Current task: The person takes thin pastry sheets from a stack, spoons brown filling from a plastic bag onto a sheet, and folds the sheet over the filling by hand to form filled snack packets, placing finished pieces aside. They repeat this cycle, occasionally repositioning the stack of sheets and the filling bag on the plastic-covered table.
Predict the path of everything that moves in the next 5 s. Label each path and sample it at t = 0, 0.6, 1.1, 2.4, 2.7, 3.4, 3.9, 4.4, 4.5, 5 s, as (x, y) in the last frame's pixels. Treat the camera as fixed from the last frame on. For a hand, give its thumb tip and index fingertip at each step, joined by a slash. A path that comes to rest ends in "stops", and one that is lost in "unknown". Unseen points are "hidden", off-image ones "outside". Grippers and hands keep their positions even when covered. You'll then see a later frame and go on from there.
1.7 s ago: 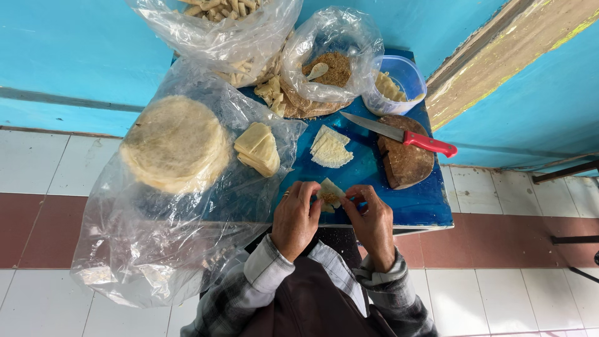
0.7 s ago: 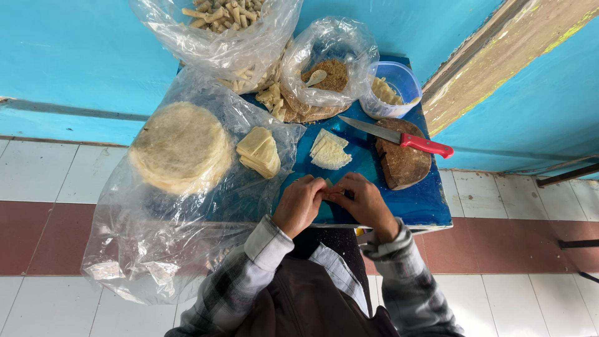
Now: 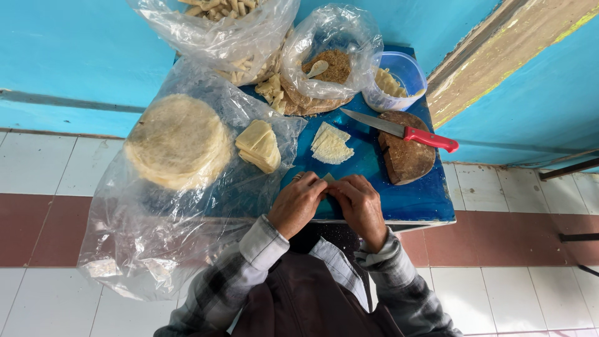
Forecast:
thin pastry sheet: (328, 183) (331, 188) (330, 189) (332, 188) (332, 186) (333, 183) (334, 180) outside hidden hidden
left hand: (323, 194)/(324, 187) (324, 189)/(323, 189) (325, 197)/(327, 191) (326, 191)/(325, 188) (327, 190)/(326, 185) (323, 184)/(323, 180) (329, 180)/(319, 186) (337, 198)/(326, 201) (338, 202)/(328, 204) (336, 207)/(329, 206)
right hand: (332, 192)/(331, 181) (332, 201)/(334, 193) (334, 194)/(334, 186) (334, 191)/(337, 185) (338, 191)/(337, 185) (336, 189)/(336, 173) (341, 183)/(340, 175) outside (329, 15)/outside (341, 178)/(345, 168)

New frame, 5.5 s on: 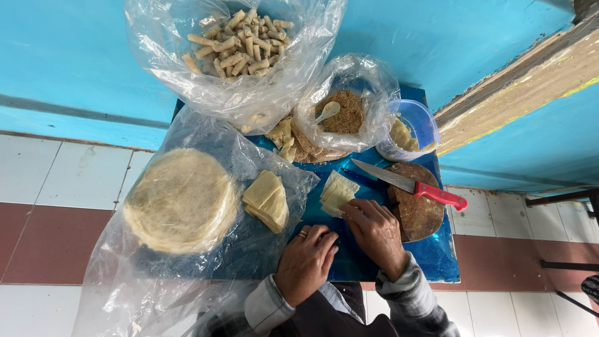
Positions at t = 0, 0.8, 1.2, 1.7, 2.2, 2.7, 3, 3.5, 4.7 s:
small white plastic spoon: (328, 111) (321, 124) (342, 117) (343, 113) (367, 154) (347, 191) (344, 195) (343, 200) (360, 98)
left hand: (337, 249)/(335, 234) (345, 251)/(341, 227) (346, 252)/(342, 228) (344, 249)/(341, 228) (331, 234)/(332, 220) (326, 224)/(330, 206) (324, 225)/(329, 206) (321, 222)/(323, 207) (321, 217)/(317, 206)
right hand: (346, 216)/(345, 207) (328, 128)/(318, 120) (333, 107)/(338, 98) (352, 100)/(358, 98) (381, 141)/(384, 138) (353, 186)/(359, 179) (349, 192)/(354, 185) (349, 201)/(353, 195) (369, 114)/(378, 94)

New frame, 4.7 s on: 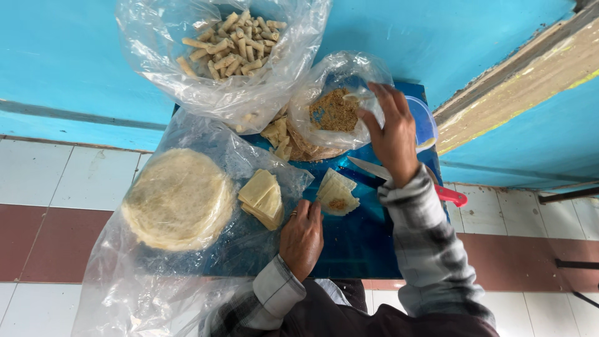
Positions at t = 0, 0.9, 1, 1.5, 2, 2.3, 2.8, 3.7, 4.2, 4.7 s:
small white plastic spoon: (357, 95) (328, 109) stops
thin pastry sheet: (337, 197) (334, 194) (333, 194) (334, 194) (335, 193) (334, 191) (333, 191) (333, 185) stops
left hand: (321, 216)/(317, 205) (325, 204)/(322, 195) (324, 203)/(320, 194) (327, 205)/(322, 202) (329, 205)/(326, 202) (332, 209)/(331, 202) (323, 205)/(326, 196) (329, 188)/(327, 189) (326, 187)/(324, 183) (324, 189)/(325, 187)
right hand: (365, 112)/(373, 91) (348, 204)/(354, 193) (347, 204)/(353, 194) (350, 202)/(354, 198) (349, 204)/(352, 199) (344, 206)/(342, 196) (344, 210)/(338, 196) (337, 194)/(336, 188) (335, 199)/(334, 192) (335, 193)/(336, 186)

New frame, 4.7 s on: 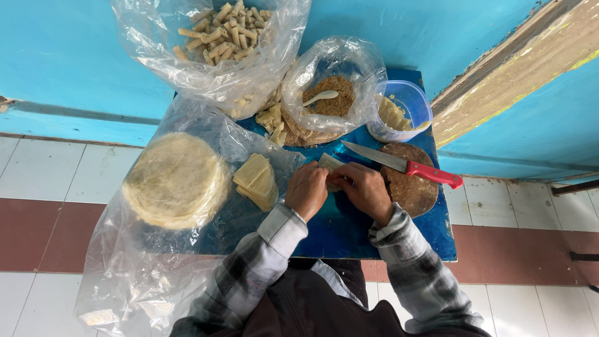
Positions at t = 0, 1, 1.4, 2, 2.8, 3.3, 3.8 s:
thin pastry sheet: (331, 175) (331, 172) (330, 170) (334, 169) (328, 193) (337, 199) (338, 196)
left hand: (324, 179)/(325, 177) (322, 184)/(325, 172) (321, 180)/(323, 169) (330, 172)/(327, 168) (327, 194)/(330, 188) (336, 197)/(335, 186) (337, 192)/(335, 186)
right hand: (334, 182)/(335, 176) (335, 180)/(334, 173) (336, 177)/(334, 170) (338, 177)/(339, 164) (344, 201)/(349, 187) (404, 134)/(407, 122) (409, 131)/(405, 116)

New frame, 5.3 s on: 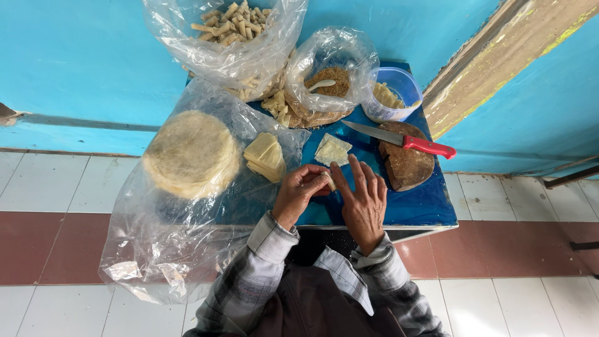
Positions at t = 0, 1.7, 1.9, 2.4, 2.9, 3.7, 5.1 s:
thin pastry sheet: (332, 151) (332, 151) (334, 156) (330, 146) (329, 147) (330, 146) (332, 192)
left hand: (325, 176)/(329, 172) (249, 6)/(249, 23) (334, 139)/(332, 136) (316, 177)/(318, 170) (316, 166)/(316, 162) (319, 168)/(322, 158) (322, 215)/(324, 201)
right hand: (355, 191)/(336, 165) (339, 176)/(341, 161) (326, 167)/(328, 157) (334, 151)/(335, 148) (333, 153)/(334, 151) (336, 149)/(338, 146) (326, 233)/(332, 205)

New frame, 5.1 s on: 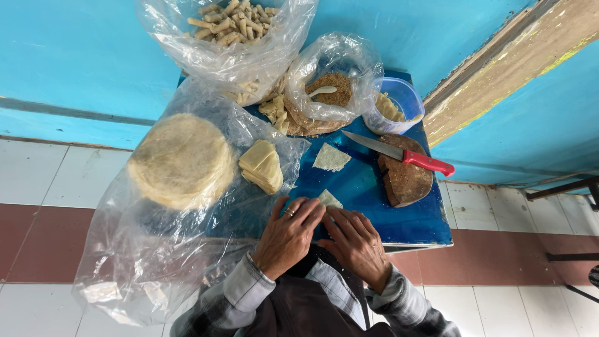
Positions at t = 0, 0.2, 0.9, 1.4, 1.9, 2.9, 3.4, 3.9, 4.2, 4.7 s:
small white plastic spoon: (324, 91) (324, 91) (324, 91) (316, 108) (316, 104) (322, 100) (355, 92) (343, 199) (337, 205) (339, 205)
thin pastry sheet: (328, 202) (328, 211) (332, 218) (332, 218) (332, 218) (332, 218) (332, 218) (329, 215) stops
left hand: (315, 224)/(318, 210) (316, 233)/(317, 221) (320, 255)/(322, 239) (318, 257)/(322, 243) (317, 255)/(320, 244) (315, 251)/(319, 237) (313, 247)/(318, 233) (313, 229)/(321, 210) (313, 240)/(324, 220) (312, 241)/(321, 222)
right hand: (319, 243)/(326, 214) (324, 253)/(332, 230) (381, 188)/(387, 169) (326, 104)/(320, 102) (323, 114)/(324, 106) (326, 93)/(330, 93) (368, 87)/(369, 90) (354, 191)/(351, 190) (345, 199)/(344, 197) (346, 202)/(347, 198)

